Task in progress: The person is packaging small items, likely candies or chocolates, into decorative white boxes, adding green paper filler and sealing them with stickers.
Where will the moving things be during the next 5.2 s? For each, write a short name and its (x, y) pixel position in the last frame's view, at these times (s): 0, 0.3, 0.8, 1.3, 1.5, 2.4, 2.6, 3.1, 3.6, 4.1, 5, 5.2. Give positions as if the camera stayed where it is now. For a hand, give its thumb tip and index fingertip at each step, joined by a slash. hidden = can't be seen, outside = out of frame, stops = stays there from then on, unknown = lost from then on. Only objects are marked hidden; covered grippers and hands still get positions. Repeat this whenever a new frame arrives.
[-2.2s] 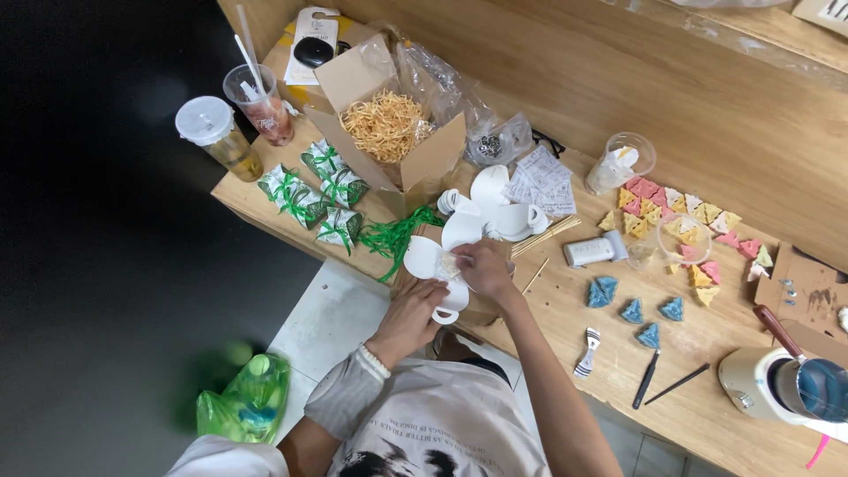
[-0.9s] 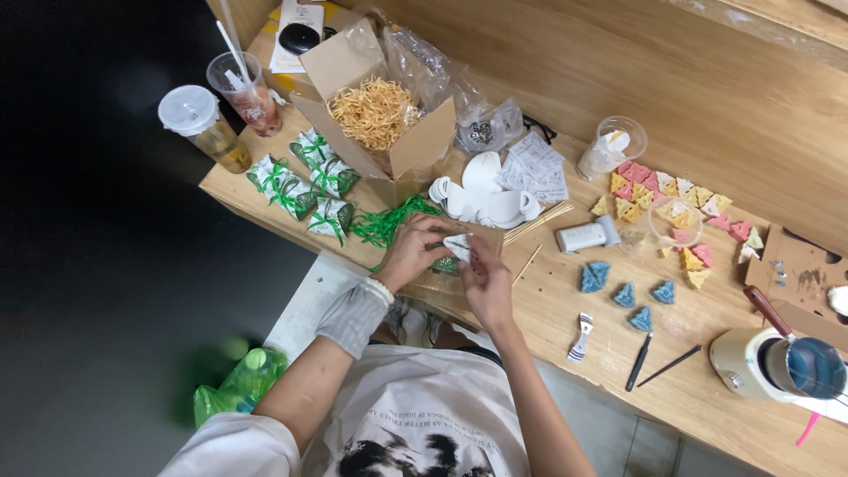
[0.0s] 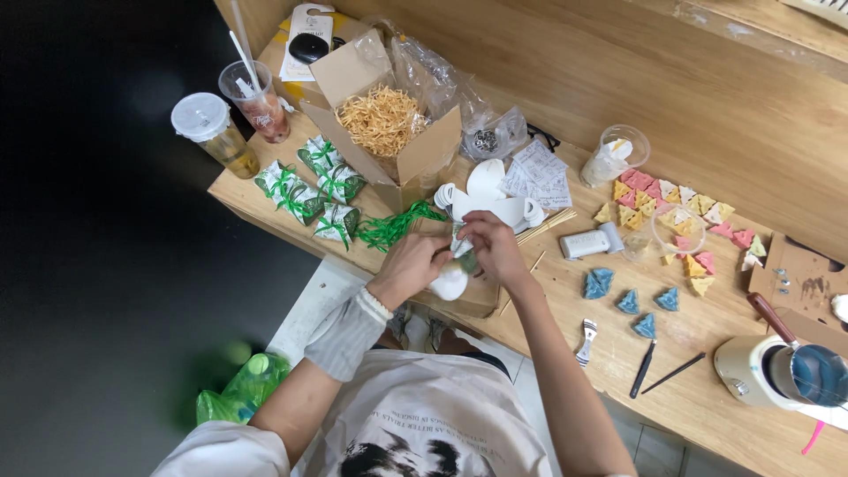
green and white paper gift box: (456, 258) (459, 253) (456, 251) (449, 239) stops
clump of tan shredded paper: hidden hidden hidden hidden hidden (408, 75) (400, 93) (376, 195) (388, 214) (401, 233) (517, 253) (499, 257)
left hand: (453, 255)/(455, 242) (454, 261)/(456, 224) (452, 261)/(453, 215) (373, 155)/(371, 137) (351, 106)/(359, 77) (396, 89)/(397, 53) (397, 101)/(385, 55) (369, 169)/(396, 142) (379, 195)/(406, 166) (388, 200)/(407, 171) (437, 248)/(446, 198) (437, 252)/(454, 200)
right hand: (476, 236)/(463, 229) (478, 236)/(473, 211) (464, 277)/(469, 226) (500, 223)/(499, 226) (476, 189)/(477, 182) (405, 54)/(396, 43) (422, 82)/(410, 81) (366, 193)/(361, 170) (393, 258)/(378, 192) (410, 277)/(402, 205) (516, 250)/(511, 245) (505, 256)/(501, 252)

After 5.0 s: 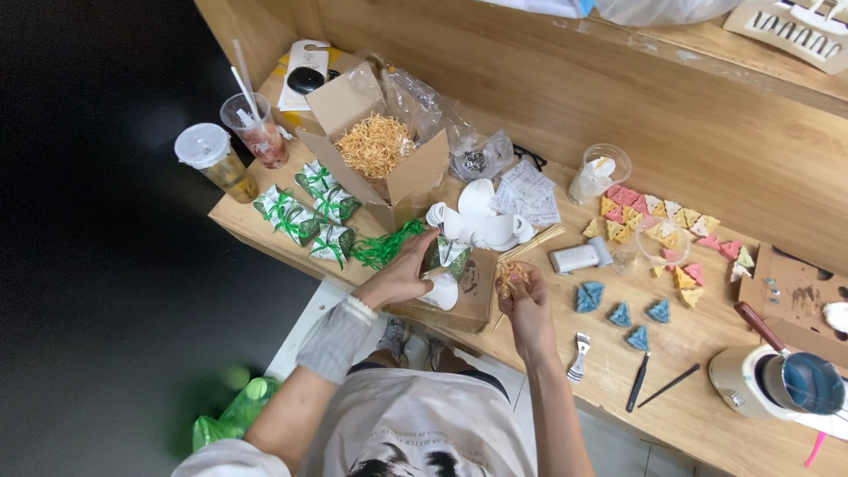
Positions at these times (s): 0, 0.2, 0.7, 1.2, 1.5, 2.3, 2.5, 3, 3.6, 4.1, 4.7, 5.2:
green and white paper gift box: (447, 268) (450, 266) (468, 264) (464, 262) (462, 261) (467, 267) (465, 259) (472, 267) (428, 251) (398, 194) stops
clump of tan shredded paper: (511, 277) (493, 281) (476, 259) (466, 266) (468, 257) (473, 254) (475, 253) hidden hidden hidden hidden hidden
left hand: (433, 273)/(440, 225) (433, 277)/(448, 226) (464, 274)/(461, 232) (463, 273)/(460, 236) (455, 269)/(450, 235) (468, 274)/(457, 236) (462, 265)/(451, 230) (470, 275)/(459, 234) (433, 278)/(407, 226) (341, 184)/(338, 167) (367, 114)/(371, 102) (357, 91)/(368, 75)
right hand: (510, 273)/(505, 269) (499, 280)/(496, 276) (493, 275)/(493, 265) (490, 286)/(469, 260) (496, 276)/(500, 251) (495, 283)/(486, 264) (519, 283)/(517, 255) (492, 279)/(489, 264) (461, 252)/(450, 239) (385, 158)/(365, 137) (390, 117)/(372, 83) (408, 120)/(394, 103)

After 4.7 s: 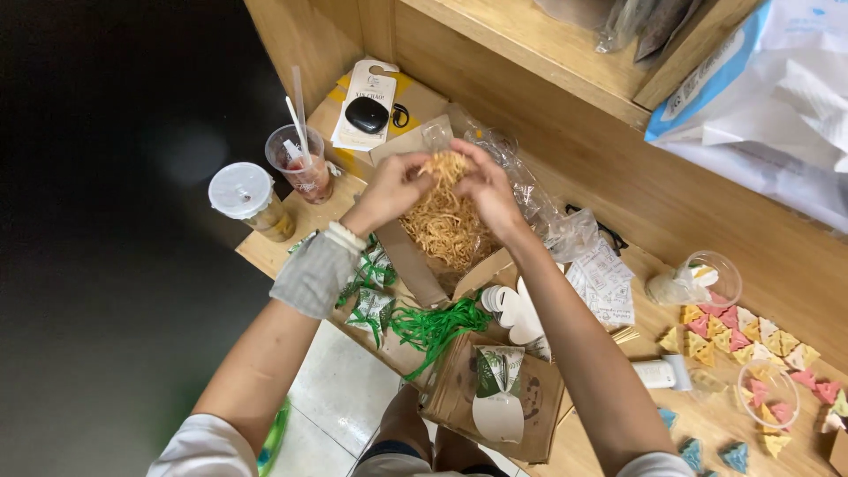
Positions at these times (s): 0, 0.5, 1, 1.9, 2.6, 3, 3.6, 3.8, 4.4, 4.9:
green and white paper gift box: (498, 388) (498, 388) (498, 388) (532, 417) (526, 419) (544, 462) (550, 474) outside outside outside
clump of tan shredded paper: (444, 171) (437, 156) (444, 135) (592, 378) (565, 396) (548, 408) (560, 423) (556, 460) (549, 437) (552, 436)
left hand: (432, 183)/(438, 167) (426, 155)/(441, 137) (433, 133)/(448, 114) (507, 408)/(502, 338) (502, 371)/(493, 317) (527, 392)/(509, 338) (526, 406)/(521, 346) (519, 416)/(534, 361) (536, 433)/(549, 379) (539, 445)/(554, 380)
right hand: (462, 194)/(445, 147) (478, 190)/(463, 165) (479, 209)/(470, 186) (606, 336)/(590, 360) (532, 396)/(511, 382) (520, 415)/(527, 393) (580, 434)/(568, 396) (555, 463)/(556, 439) (543, 457)/(581, 378) (552, 431)/(584, 376)

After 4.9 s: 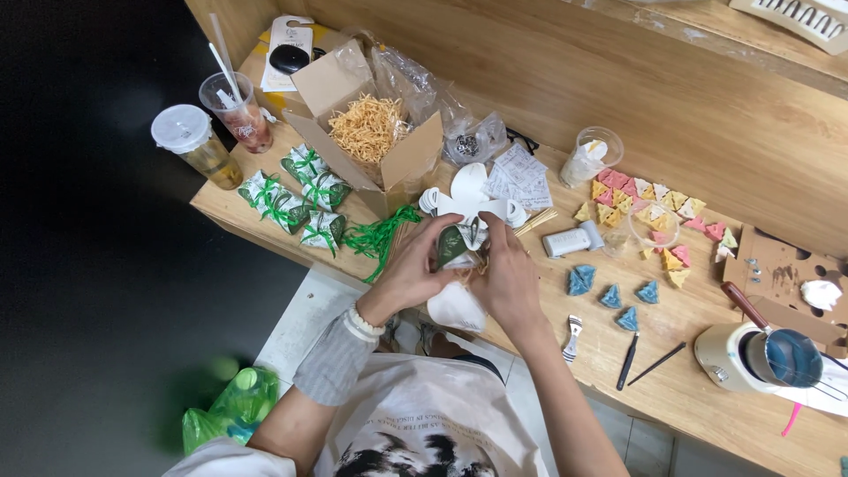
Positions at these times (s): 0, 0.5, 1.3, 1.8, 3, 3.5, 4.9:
green and white paper gift box: (458, 260) (452, 263) (451, 253) (420, 252) (444, 234) (452, 238) (432, 237)
clump of tan shredded paper: (472, 273) (469, 267) (465, 259) hidden (452, 230) (464, 238) (438, 233)
thin wooden skewer: (530, 274) (530, 274) (530, 274) (530, 274) (515, 230) (507, 238) (531, 281)
left hand: (458, 275)/(461, 219) (460, 268)/(458, 221) (451, 256)/(444, 217) (420, 257)/(397, 214) (445, 234)/(426, 193) (453, 238)/(434, 196) (429, 236)/(411, 200)
right hand: (472, 271)/(488, 218) (467, 266)/(485, 224) (506, 285)/(522, 247) (515, 289)/(520, 293) (506, 233)/(503, 233) (500, 236)/(500, 234) (500, 266)/(501, 264)

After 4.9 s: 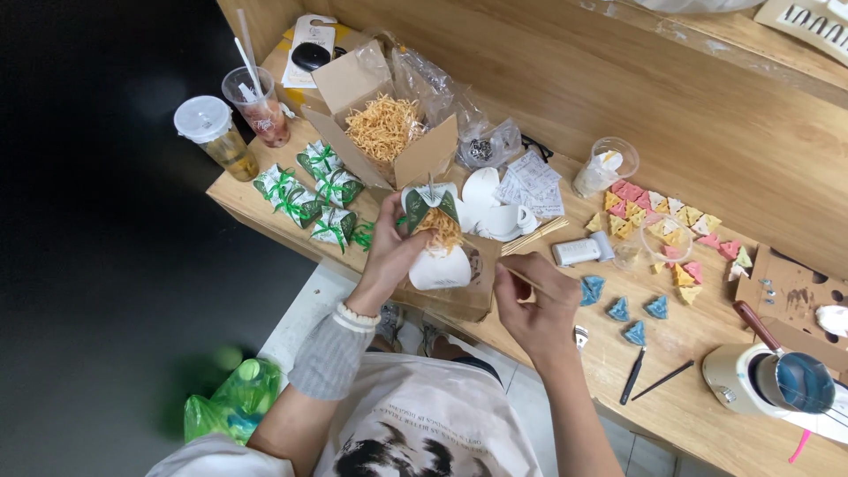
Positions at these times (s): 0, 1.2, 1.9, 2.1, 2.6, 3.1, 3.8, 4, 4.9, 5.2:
green and white paper gift box: (435, 233) (453, 243) (442, 226) (438, 230) (454, 240) (460, 244) (453, 242) (434, 228) (444, 245) (447, 247)
clump of tan shredded paper: (440, 229) (460, 236) (446, 221) (439, 227) (456, 239) (464, 254) (457, 247) (441, 225) hidden hidden
thin wooden skewer: (527, 281) (502, 274) (573, 278) (588, 278) hidden hidden hidden hidden hidden hidden
left hand: (431, 232)/(415, 196) (452, 236)/(443, 197) (438, 226)/(424, 194) (426, 228)/(416, 198) (436, 232)/(427, 209) (456, 238)/(443, 209) (447, 240)/(428, 206) (431, 234)/(403, 210) (424, 241)/(428, 221) (431, 244)/(433, 221)
right hand: (499, 265)/(500, 262) (481, 261)/(478, 253) (523, 264)/(517, 262) (573, 278)/(566, 278) (504, 250)/(505, 235) (474, 248)/(472, 234) (475, 236)/(479, 206) (506, 229)/(506, 199) (455, 264)/(483, 216) (459, 260)/(471, 236)

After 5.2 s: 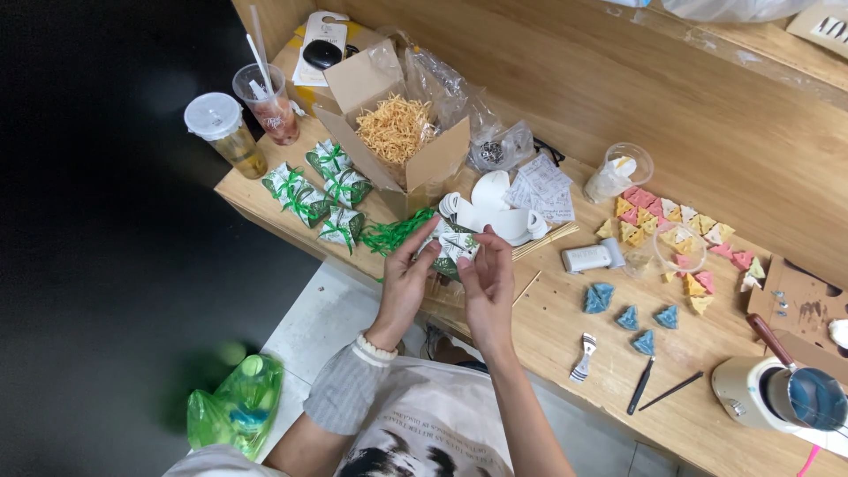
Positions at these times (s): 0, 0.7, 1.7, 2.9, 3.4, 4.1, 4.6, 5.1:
left hand: (435, 245)/(437, 222) (439, 237)/(450, 224) (360, 110)/(368, 104) (367, 237)/(367, 230) (390, 216)/(390, 215) (455, 214)/(458, 203) (456, 242)/(456, 230) (474, 239)/(475, 226)
right hand: (462, 261)/(476, 237) (464, 263)/(472, 256) (488, 280)/(493, 248) (538, 304)/(534, 283) unknown

